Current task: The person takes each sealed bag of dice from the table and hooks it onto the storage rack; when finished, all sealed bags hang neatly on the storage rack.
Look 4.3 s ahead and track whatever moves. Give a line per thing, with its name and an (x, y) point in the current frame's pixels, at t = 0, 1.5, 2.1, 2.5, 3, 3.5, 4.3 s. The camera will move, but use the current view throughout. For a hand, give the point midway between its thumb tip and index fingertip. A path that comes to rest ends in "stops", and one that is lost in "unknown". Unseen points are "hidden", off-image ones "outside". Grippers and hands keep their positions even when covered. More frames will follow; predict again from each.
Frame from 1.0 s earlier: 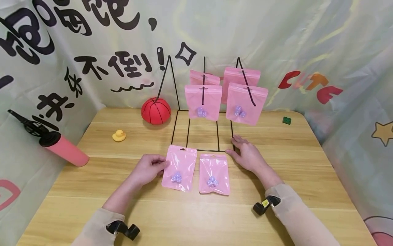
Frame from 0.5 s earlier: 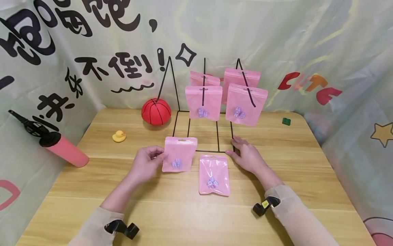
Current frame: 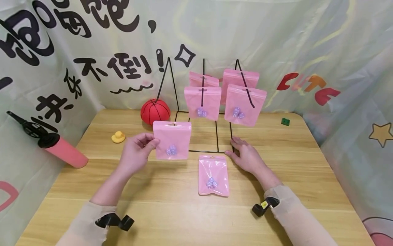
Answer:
pink sealed bag of dice: (173, 140) (161, 112) (164, 97) (165, 92) stops
left hand: (161, 142) (150, 112) (155, 97) (156, 92) (153, 90) (146, 102) (183, 154)

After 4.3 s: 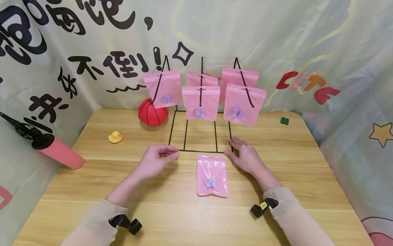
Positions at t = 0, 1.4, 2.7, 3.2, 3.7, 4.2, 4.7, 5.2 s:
pink sealed bag of dice: (212, 176) (214, 176) (203, 156) (188, 143) (169, 128) (157, 121) (157, 117) hidden
left hand: (182, 154) (205, 173) (193, 158) (176, 145) (158, 132) (147, 124) (147, 119) unknown

